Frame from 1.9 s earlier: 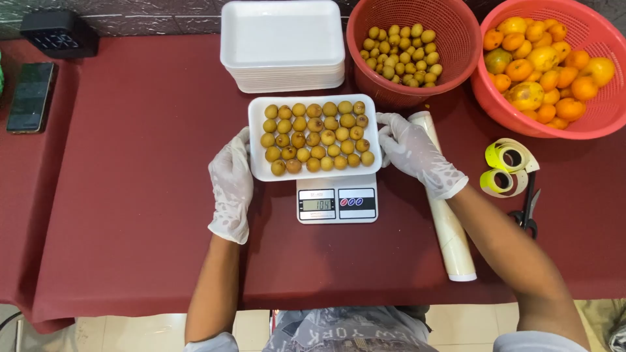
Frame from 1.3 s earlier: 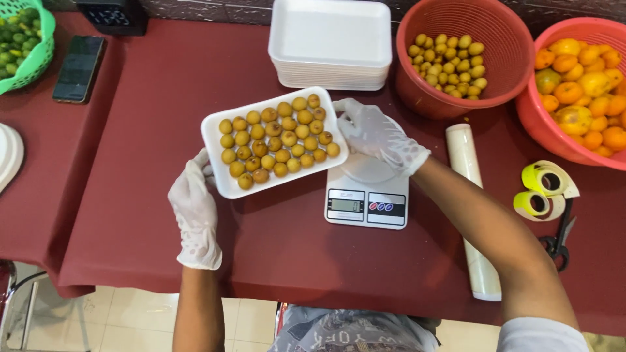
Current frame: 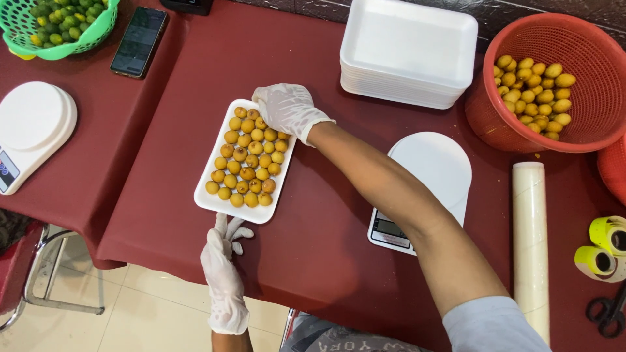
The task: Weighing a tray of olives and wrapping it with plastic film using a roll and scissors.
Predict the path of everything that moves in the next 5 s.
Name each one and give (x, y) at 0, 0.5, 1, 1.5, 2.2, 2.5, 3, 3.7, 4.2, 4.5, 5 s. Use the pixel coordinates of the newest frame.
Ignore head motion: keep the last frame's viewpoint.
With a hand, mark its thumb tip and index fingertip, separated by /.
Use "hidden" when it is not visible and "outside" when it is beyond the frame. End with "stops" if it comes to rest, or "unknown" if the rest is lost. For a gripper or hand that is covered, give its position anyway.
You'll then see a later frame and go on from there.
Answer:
roll of plastic film: (530, 252) (530, 252) (530, 252) (530, 252) (532, 265) (527, 234) (548, 161) (571, 191) (563, 186) (558, 196) (563, 194)
left hand: (211, 227)/(226, 205) (215, 233)/(234, 211) (258, 224)/(264, 196) (425, 236)/(449, 193) (567, 203)/(610, 186) (510, 172)/(530, 144) (565, 210)/(540, 192) (570, 214)/(544, 181) (553, 210)/(536, 195) (556, 217)/(534, 205) (558, 215)/(536, 208)
right hand: (261, 99)/(257, 105) (266, 106)/(252, 93) (311, 123)/(308, 94) (568, 198)/(606, 173) (536, 234)/(549, 218) (534, 233)/(563, 196) (590, 182)/(622, 124) outside outside outside outside

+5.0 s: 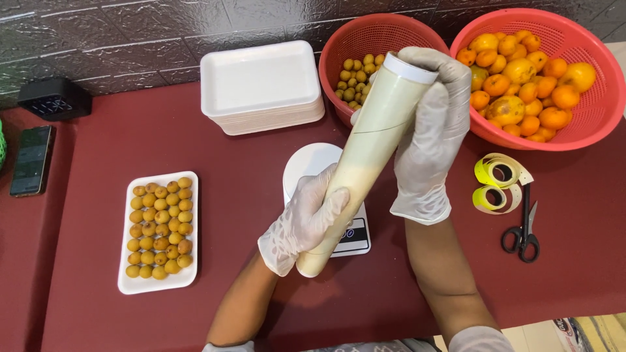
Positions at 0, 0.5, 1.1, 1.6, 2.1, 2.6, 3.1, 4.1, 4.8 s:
roll of plastic film: (355, 170) (341, 167) (344, 170) (349, 169) (336, 167) (326, 164) (317, 165) (304, 162) (300, 161)
left hand: (348, 190)/(360, 185) (336, 181)/(347, 188) (343, 184)/(354, 183) (347, 187)/(355, 181) (331, 180)/(352, 183) (320, 179)/(342, 190) (310, 179)/(338, 189) (290, 176)/(338, 201) (286, 174)/(322, 164)
right hand: (436, 88)/(410, 60) (383, 108)/(421, 23) (360, 107)/(417, 26) (381, 105)/(406, 34) (340, 135)/(397, 36) (334, 130)/(377, 46) (328, 140)/(356, 59) (324, 157)/(331, 69) (302, 168)/(320, 82)

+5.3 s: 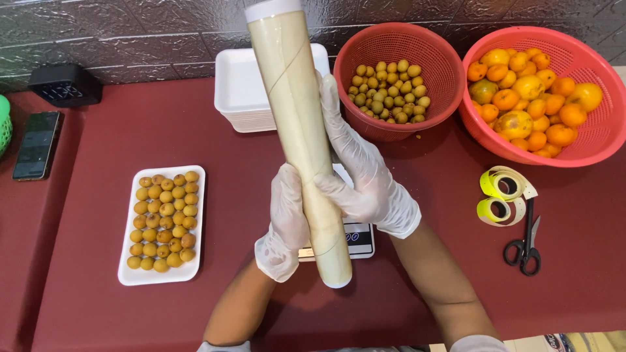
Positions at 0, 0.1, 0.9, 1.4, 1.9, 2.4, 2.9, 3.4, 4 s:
roll of plastic film: (310, 155) (309, 155) (302, 154) (298, 155) (296, 155) (296, 155) (291, 156) stops
left hand: (288, 167)/(317, 181) (289, 166)/(322, 180) (278, 167)/(329, 178) (268, 163)/(329, 188) (262, 160)/(329, 188) (264, 159)/(327, 186) (255, 153)/(321, 186) (253, 152)/(324, 188) (249, 147)/(322, 187)
right hand: (315, 170)/(329, 88) (312, 172)/(326, 93) (296, 191)/(321, 97) (297, 203)/(307, 104) (298, 202)/(306, 105) (300, 191)/(306, 106) (297, 211)/(300, 112) (306, 219)/(300, 116) (298, 227)/(299, 119)

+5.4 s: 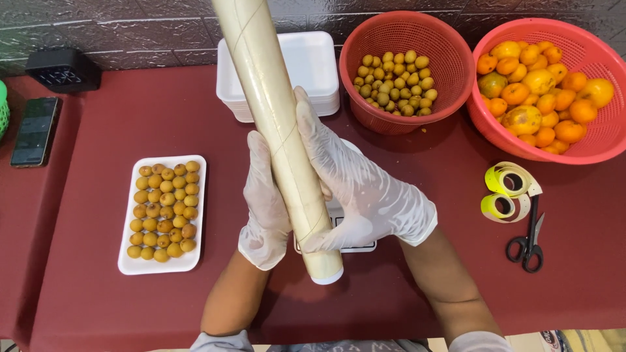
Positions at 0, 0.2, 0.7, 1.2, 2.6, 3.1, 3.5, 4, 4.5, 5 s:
roll of plastic film: (291, 147) (290, 146) (286, 147) (282, 145) (276, 142) (274, 140) (272, 139) (280, 140) (354, 153) (323, 191)
left hand: (249, 136)/(311, 156) (248, 134)/(317, 173) (244, 136)/(293, 121) (239, 134)/(285, 111) (233, 135)/(283, 110) (232, 137)/(280, 109) (234, 142)/(308, 162) (246, 146)/(321, 170) (347, 177)/(354, 164) (278, 165)/(288, 119)
right hand: (295, 244)/(305, 105) (302, 254)/(303, 112) (303, 265)/(298, 122) (307, 276)/(297, 131) (320, 249)/(291, 142) (307, 231)/(293, 144) (304, 216)/(297, 130) (306, 194)/(308, 120) (351, 150)/(362, 96) (324, 192)/(318, 138)

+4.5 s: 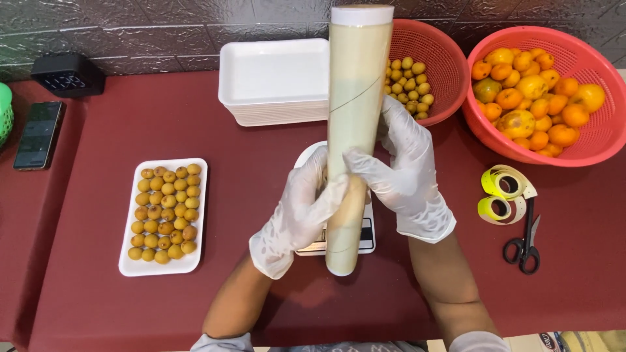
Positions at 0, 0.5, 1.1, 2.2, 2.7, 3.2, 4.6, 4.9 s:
roll of plastic film: (350, 154) (320, 190) (304, 219) (317, 218) (315, 215) (315, 217) (306, 226) (301, 227)
left hand: (343, 177)/(350, 165) (277, 164)/(287, 121) (283, 180)/(317, 150) (319, 184)/(310, 183) (328, 192)/(313, 159) (335, 192)/(313, 157) (342, 197)/(303, 160) (317, 196)/(298, 152)
right hand: (347, 151)/(357, 99) (321, 190)/(316, 139) (354, 164)/(352, 106) (357, 156)/(365, 149) (343, 163)/(354, 153) (352, 156)/(354, 162) stops

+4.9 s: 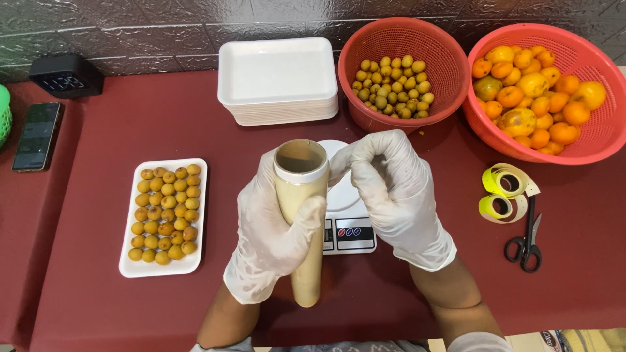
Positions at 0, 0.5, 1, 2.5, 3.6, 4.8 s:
roll of plastic film: (304, 230) (300, 230) (284, 230) (288, 225) (281, 220) (287, 224)
left hand: (320, 199)/(300, 154) (315, 191)/(298, 152) (279, 188)/(271, 150) (304, 180)/(281, 151) (280, 175)/(257, 146) (265, 154)/(269, 151)
right hand: (354, 159)/(357, 164) (356, 160)/(358, 167) (333, 183)/(331, 144) (338, 167)/(337, 164) (307, 206)/(295, 161) (303, 182)/(293, 187)

